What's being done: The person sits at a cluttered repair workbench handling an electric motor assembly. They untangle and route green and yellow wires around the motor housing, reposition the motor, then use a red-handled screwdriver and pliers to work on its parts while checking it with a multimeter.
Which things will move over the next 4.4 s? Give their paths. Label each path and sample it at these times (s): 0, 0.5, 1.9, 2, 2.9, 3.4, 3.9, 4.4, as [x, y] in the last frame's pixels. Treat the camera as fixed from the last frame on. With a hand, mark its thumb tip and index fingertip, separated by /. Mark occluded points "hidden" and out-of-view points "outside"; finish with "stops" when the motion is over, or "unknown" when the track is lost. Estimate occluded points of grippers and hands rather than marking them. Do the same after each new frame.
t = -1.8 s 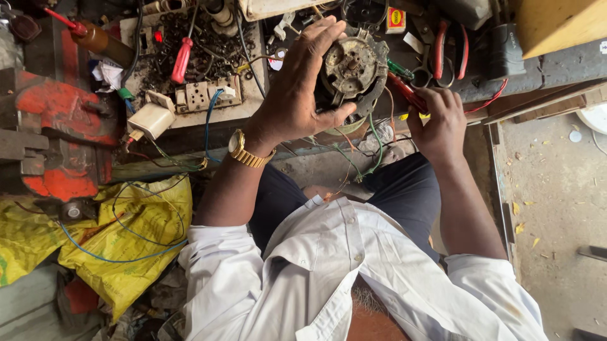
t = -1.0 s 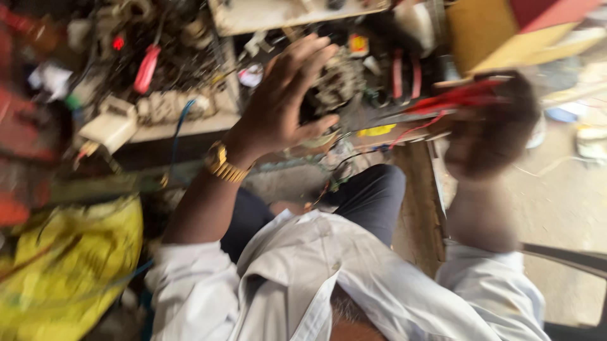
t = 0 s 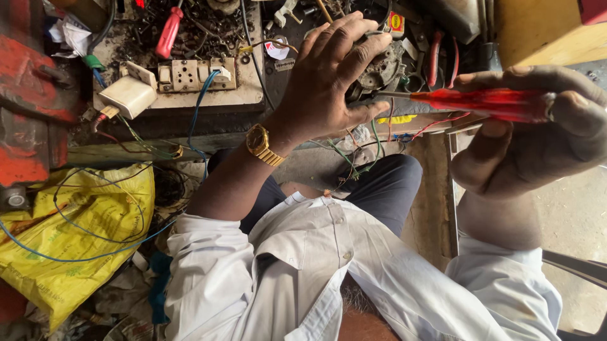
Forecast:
round electric motor with wires: [373, 68] [372, 69] [384, 67] [378, 67] [366, 54] [365, 67] [362, 59] [362, 70]
translucent red-handled screwdriver: [469, 102] [477, 112] [449, 76] [436, 84] [494, 147] [480, 125] [501, 161] [468, 141]
left hand: [386, 108]/[387, 37] [383, 101]/[386, 36] [377, 116]/[386, 36] [383, 111]/[386, 34] [385, 74]/[398, 40] [389, 90]/[396, 33] [393, 77]/[405, 44] [391, 112]/[394, 42]
right hand: [503, 117]/[565, 94] [517, 110]/[533, 75] [523, 123]/[496, 114] [543, 110]/[515, 107] [581, 181]/outside [598, 171]/outside outside outside

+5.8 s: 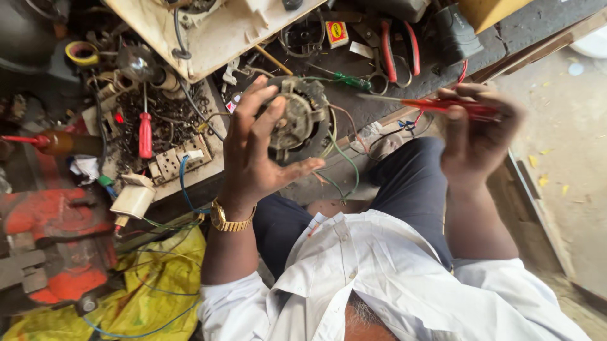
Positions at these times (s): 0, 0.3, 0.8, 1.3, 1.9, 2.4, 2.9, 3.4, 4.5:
round electric motor with wires: [296, 118] [288, 123] [289, 122] [298, 106] [295, 116] [294, 113] [289, 115] stops
translucent red-handled screwdriver: [432, 105] [385, 95] [350, 74] [314, 64] hidden hidden hidden [341, 107] [341, 107]
opaque pinkish-red screwdriver: [145, 130] [145, 130] [145, 130] [145, 130] [145, 130] [145, 130] [145, 130] [151, 123] [394, 300]
left hand: [323, 164]/[281, 102] [310, 154]/[275, 104] [304, 146]/[275, 102] [314, 138]/[285, 92] [316, 148]/[266, 95] [316, 159]/[257, 103] [257, 143]/[188, 108] [157, 141]/[140, 145] [359, 295]/[352, 283]
right hand: [457, 109]/[483, 103] [397, 108]/[415, 103] [353, 107]/[365, 107] [334, 105]/[332, 95] [335, 106]/[328, 90] [347, 90]/[336, 71] [346, 93]/[339, 76] [335, 108]/[327, 89] [355, 228]/[361, 208]

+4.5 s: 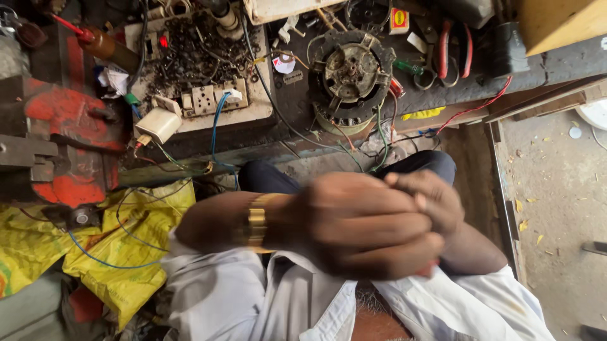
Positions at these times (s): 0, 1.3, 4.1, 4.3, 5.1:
opaque pinkish-red screwdriver: [429, 265] [508, 118] [481, 67] [493, 61] [502, 68]
red-handled pliers: [454, 42] [454, 42] hidden hidden [583, 149]
left hand: [412, 243]/[415, 225] [385, 127]/[374, 44] [445, 91]/[475, 49] [455, 85]/[490, 38] [468, 83]/[465, 61]
right hand: [384, 202]/[400, 180] [496, 124]/[588, 111] unknown

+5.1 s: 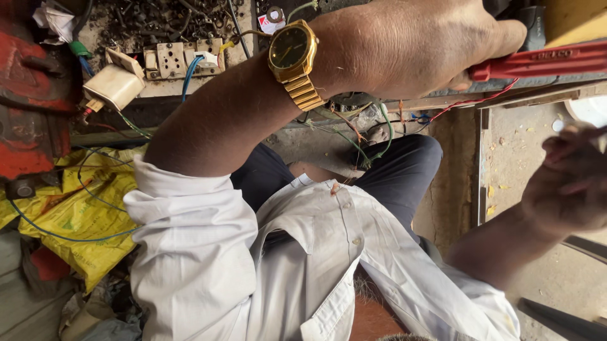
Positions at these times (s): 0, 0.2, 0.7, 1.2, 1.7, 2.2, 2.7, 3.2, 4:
opaque pinkish-red screwdriver: [526, 64] [532, 72] [537, 80] [542, 86] [535, 91] [548, 71] [531, 63] [525, 52] [504, 71]
red-handled pliers: [583, 161] [587, 161] [605, 128] outside [595, 153] [583, 161] [581, 151] [593, 145] [569, 89]
left hand: [485, 79]/[485, 51] [487, 89]/[489, 60] [468, 94]/[475, 73] [478, 90]/[482, 80] [475, 102]/[491, 83] [492, 95]/[497, 67] [471, 81]/[480, 54] [464, 68]/[474, 44] [467, 73]/[479, 33]
right hand: [593, 155]/[578, 130] [577, 173]/[572, 162] [533, 161]/outside [543, 163]/[604, 128] [542, 183]/[594, 161] [531, 170]/[589, 145] [528, 165]/[586, 137] [542, 152]/[587, 130] [554, 145]/[605, 96]

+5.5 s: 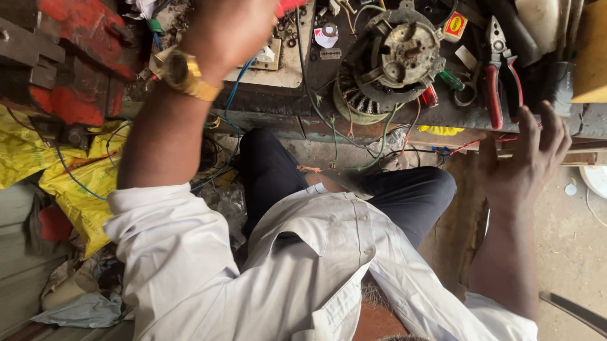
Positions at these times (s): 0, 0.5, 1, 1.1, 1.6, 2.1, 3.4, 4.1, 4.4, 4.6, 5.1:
round electric motor with wires: [396, 59] [396, 59] [396, 59] [396, 59] [379, 42] [377, 38] [380, 40] [380, 38] [380, 37] [380, 34] [375, 22]
translucent red-handled screwdriver: [428, 95] [428, 95] [436, 102] [437, 103] [526, 150] [485, 146] [476, 133] [506, 147] [493, 105] [475, 104] [449, 94]
opaque pinkish-red screwdriver: hidden [344, 12] [331, 11] stops
right hand: [490, 140]/[520, 117] [432, 134]/[450, 110] [423, 106]/[435, 98] [432, 106]/[444, 95] [598, 185]/outside [553, 202]/[573, 171] [553, 178]/[564, 146] [562, 185]/[571, 164] [577, 146]/[568, 115] [584, 152]/[563, 115] [583, 178]/[552, 142]

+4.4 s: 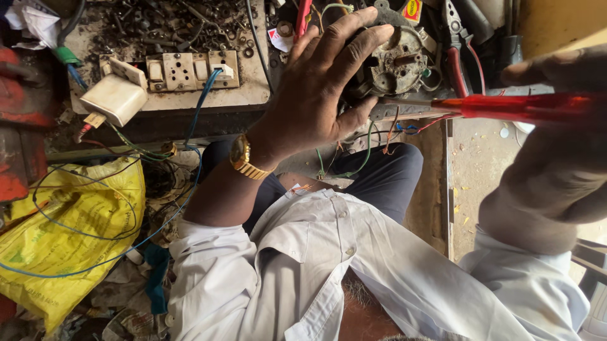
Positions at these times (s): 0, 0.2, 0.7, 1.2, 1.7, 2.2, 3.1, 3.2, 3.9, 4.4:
translucent red-handled screwdriver: [498, 107] [487, 113] [462, 107] [451, 83] [462, 120] [455, 121] [460, 105] [462, 108] [463, 109] [448, 101]
left hand: [370, 105]/[377, 33] [373, 100]/[378, 34] [384, 131]/[383, 27] [372, 125]/[382, 28] [366, 125]/[381, 26] [374, 121]/[381, 24] [377, 134]/[385, 23] [377, 137]/[385, 21] [373, 135]/[384, 25] [388, 131]/[383, 19]
right hand: [577, 137]/[567, 109] [595, 148]/[572, 115] [605, 178]/[569, 144] [474, 167]/[509, 196] [526, 195]/[557, 188] [536, 156]/[546, 158] [552, 168]/[544, 166] [549, 182]/[541, 179] [570, 172]/[548, 168] [582, 137]/[548, 135]

